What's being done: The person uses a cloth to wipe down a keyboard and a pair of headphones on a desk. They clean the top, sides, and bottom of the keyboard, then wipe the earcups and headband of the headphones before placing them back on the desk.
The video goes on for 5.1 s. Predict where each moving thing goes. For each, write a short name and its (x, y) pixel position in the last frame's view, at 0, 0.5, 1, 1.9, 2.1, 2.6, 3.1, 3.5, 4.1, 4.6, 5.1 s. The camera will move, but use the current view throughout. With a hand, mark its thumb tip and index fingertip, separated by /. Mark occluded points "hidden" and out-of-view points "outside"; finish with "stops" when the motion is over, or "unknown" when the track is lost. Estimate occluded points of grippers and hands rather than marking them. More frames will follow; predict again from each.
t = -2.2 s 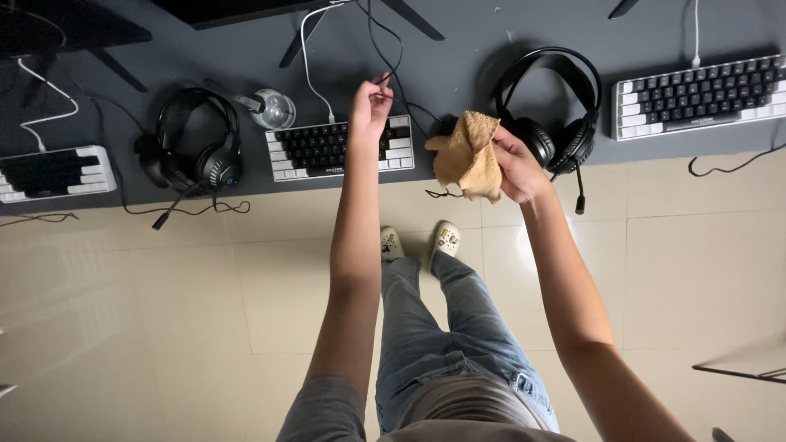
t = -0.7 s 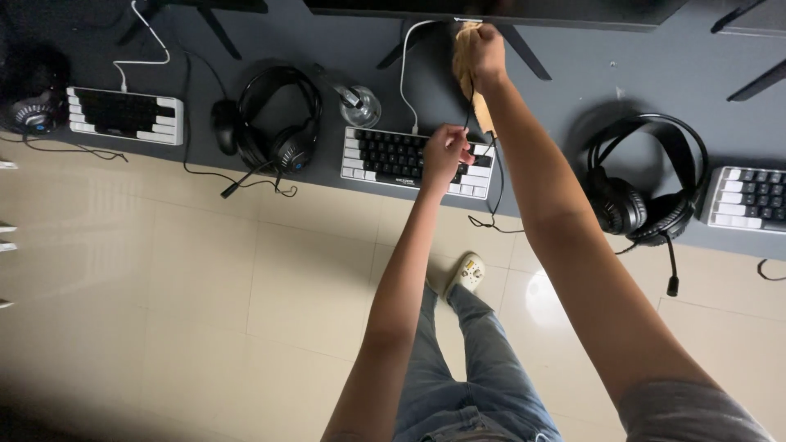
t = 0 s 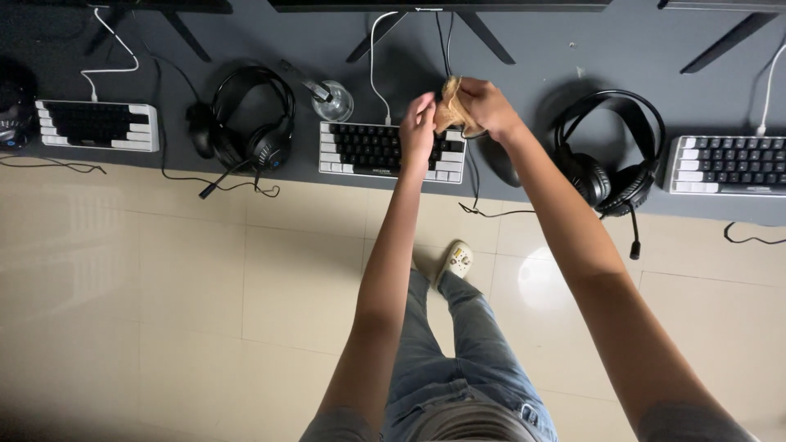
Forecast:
tan cleaning cloth: (454, 108) (467, 142) (488, 177) (500, 207) (500, 201) (518, 166) (506, 201) (521, 198) (517, 195) (515, 202) (548, 210)
black wired mouse: (500, 160) (500, 160) (500, 160) (470, 217) (465, 213) (475, 204) (476, 179) (493, 188) hidden hidden (482, 205)
left hand: (430, 102)/(432, 93) (434, 79)/(437, 79) (399, 60)/(405, 55) (497, 134)/(508, 128) (488, 135)/(501, 129) (470, 190)/(494, 197) (466, 177)/(485, 165) (500, 209)/(493, 175) (459, 192)/(492, 188) (473, 188)/(503, 188) (478, 185)/(493, 186)
right hand: (459, 89)/(450, 92) (472, 134)/(460, 127) (502, 175)/(486, 160) (497, 221)/(486, 199) (497, 219)/(490, 196) (508, 175)/(511, 171) (473, 242)/(478, 227) (521, 196)/(518, 182) (488, 234)/(487, 209) (493, 231)/(501, 210) (534, 223)/(547, 208)

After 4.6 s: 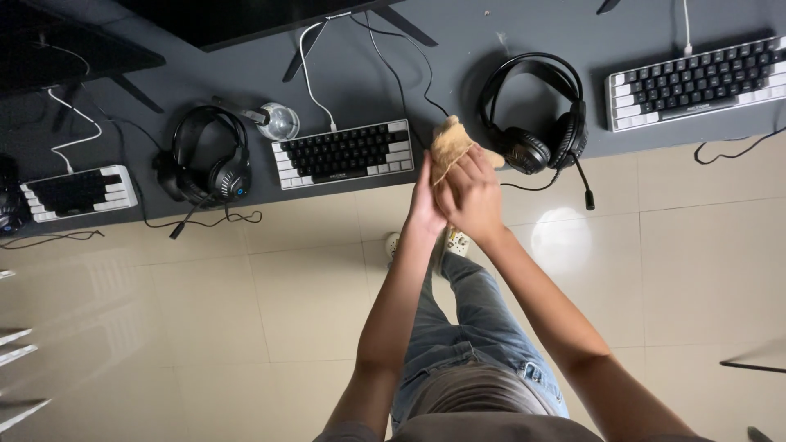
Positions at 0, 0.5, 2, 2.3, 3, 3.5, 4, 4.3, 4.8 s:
tan cleaning cloth: (456, 147) (501, 155) (473, 181) (459, 109) (384, 51) (395, 57) (436, 143) (463, 200) (495, 250)
black wired mouse: hidden (450, 175) (467, 123) stops
left hand: (427, 154)/(456, 148) (438, 154)/(453, 152) (390, 64)/(366, 54) (382, 59)/(392, 60) (387, 75)/(395, 80) (395, 103)/(400, 100) (408, 121)/(413, 114) (450, 157)/(458, 155) (472, 180)/(478, 192)
right hand: (443, 181)/(445, 159) (492, 171)/(500, 153) (494, 181)/(481, 168) (480, 94)/(463, 81) (377, 23)/(381, 28) (397, 31)/(388, 34) (442, 134)/(431, 128) (471, 187)/(457, 177) (503, 236)/(488, 224)

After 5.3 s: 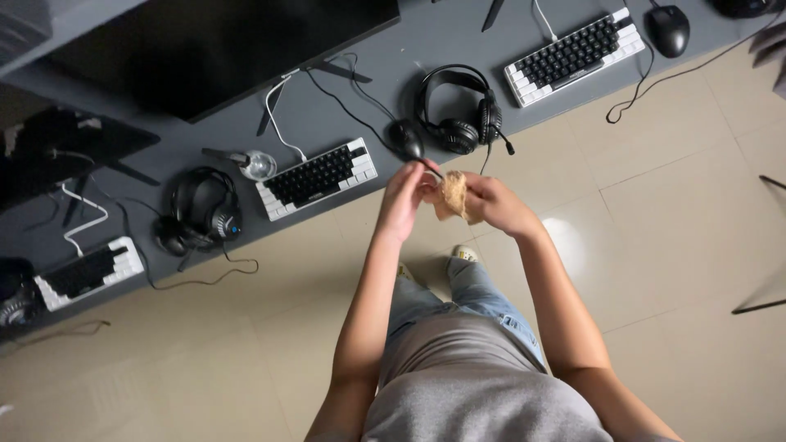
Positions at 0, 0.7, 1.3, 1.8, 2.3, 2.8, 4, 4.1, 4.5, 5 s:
tan cleaning cloth: (452, 196) (449, 217) (428, 209) (448, 225) (460, 210) (463, 192) (456, 231) (456, 228) (459, 224) (464, 216)
left hand: (415, 166)/(428, 167) (376, 165)/(385, 157) (397, 165)/(407, 152) (351, 165)/(358, 153) (440, 190)/(456, 184) (391, 164)/(405, 186) (414, 216)/(423, 235) (417, 216)/(425, 235) (453, 221)/(439, 217) (453, 235)/(446, 227)
right hand: (458, 197)/(435, 196) (449, 207)/(433, 214) (426, 195)/(414, 200) (445, 213)/(431, 220) (456, 199)/(444, 205) (467, 204)/(460, 203) (467, 210)/(453, 206) (469, 208)/(452, 207) (461, 210)/(448, 212) (469, 199)/(458, 203)

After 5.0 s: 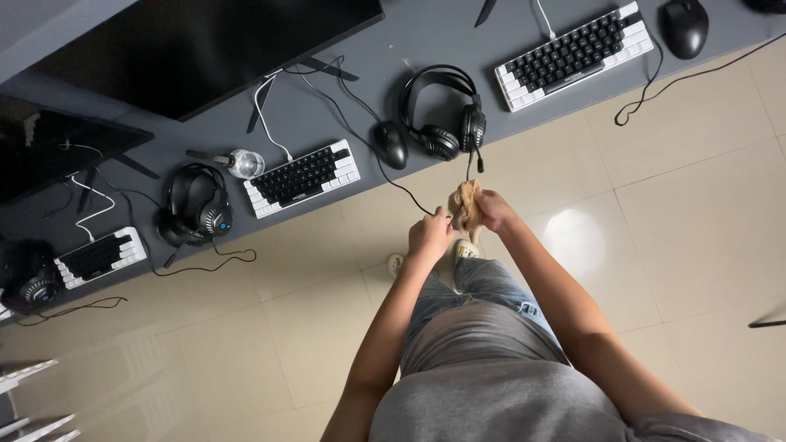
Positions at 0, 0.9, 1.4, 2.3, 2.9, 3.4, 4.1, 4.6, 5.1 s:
tan cleaning cloth: (465, 207) (469, 178) (467, 181) (454, 169) (488, 225) (476, 156) (469, 169) (506, 154) (474, 226)
black headset with microphone: (442, 112) (442, 112) (437, 116) (445, 81) (427, 86) (452, 122) (453, 169) (452, 208) (449, 155)
left hand: (450, 227)/(444, 218) (460, 218)/(447, 212) (475, 124)/(458, 118) (473, 106)/(471, 71) (422, 77)/(440, 57) (452, 126)/(473, 118) (475, 179)/(456, 194) (465, 209)/(465, 199) (405, 157)/(437, 159)
right hand: (472, 190)/(461, 194) (484, 158)/(472, 158) (475, 160)/(462, 158) (456, 161)/(446, 171) (494, 211)/(485, 196) (447, 184)/(467, 140) (468, 144)/(461, 97) (506, 108)/(492, 108) (516, 160)/(471, 158)

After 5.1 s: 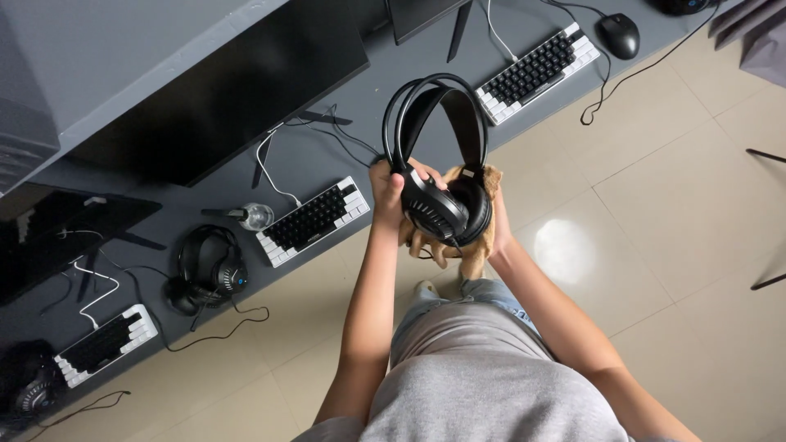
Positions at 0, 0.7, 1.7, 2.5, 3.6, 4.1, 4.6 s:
tan cleaning cloth: (469, 239) (484, 177) (470, 208) (460, 232) (447, 214) (462, 215) (511, 201)
black headset with microphone: (438, 162) (423, 163) (424, 167) (506, 201) (445, 157) (442, 148) (461, 174)
left hand: (397, 179)/(425, 180) (466, 205)/(448, 166) (408, 182)/(415, 169) (494, 249)/(458, 231) (415, 191)/(398, 160) (418, 182)/(409, 172) (410, 183)/(410, 164)
right hand: (493, 172)/(454, 177) (492, 142)/(473, 160) (467, 193)/(455, 173) (437, 228)/(427, 212) (445, 222)/(434, 203) (430, 234)/(440, 194) (508, 171)/(508, 171)

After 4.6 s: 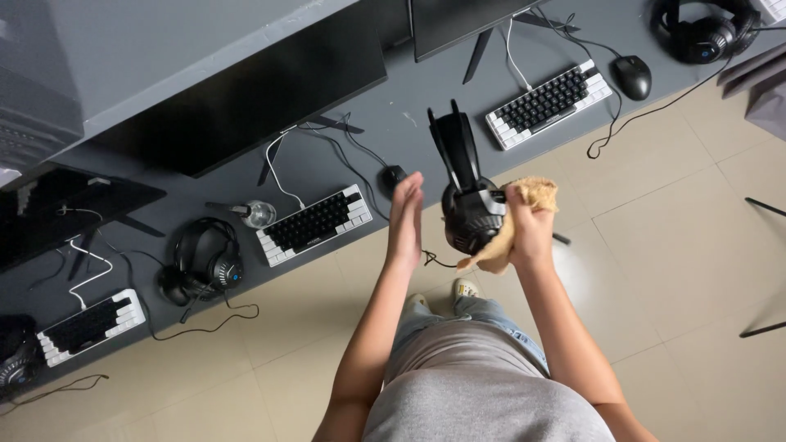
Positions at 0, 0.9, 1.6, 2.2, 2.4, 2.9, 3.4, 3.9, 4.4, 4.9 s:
tan cleaning cloth: (513, 219) (492, 174) (469, 204) (443, 227) (454, 193) (490, 210) (474, 195) (475, 199) (476, 184) (453, 205)
black headset with microphone: (467, 187) (394, 153) (511, 184) (457, 148) (464, 140) (468, 151) (477, 198) (464, 218) (452, 223) (440, 232)
left hand: (416, 191)/(416, 173) (364, 186)/(378, 172) (460, 212)/(447, 185) (396, 166)/(398, 151) (406, 170)/(407, 156) (421, 176)/(425, 169) (442, 220)/(433, 199) (457, 243)/(447, 217) (451, 248)/(441, 226) (447, 245)/(433, 224)
right hand: (513, 189)/(513, 189) (509, 182)/(480, 160) (458, 166)/(457, 182) (429, 248)/(431, 215) (441, 209)/(440, 184) (526, 184)/(507, 175) (439, 242)/(441, 202) (454, 233)/(452, 213) (470, 202)/(470, 190) (455, 219)/(452, 203)

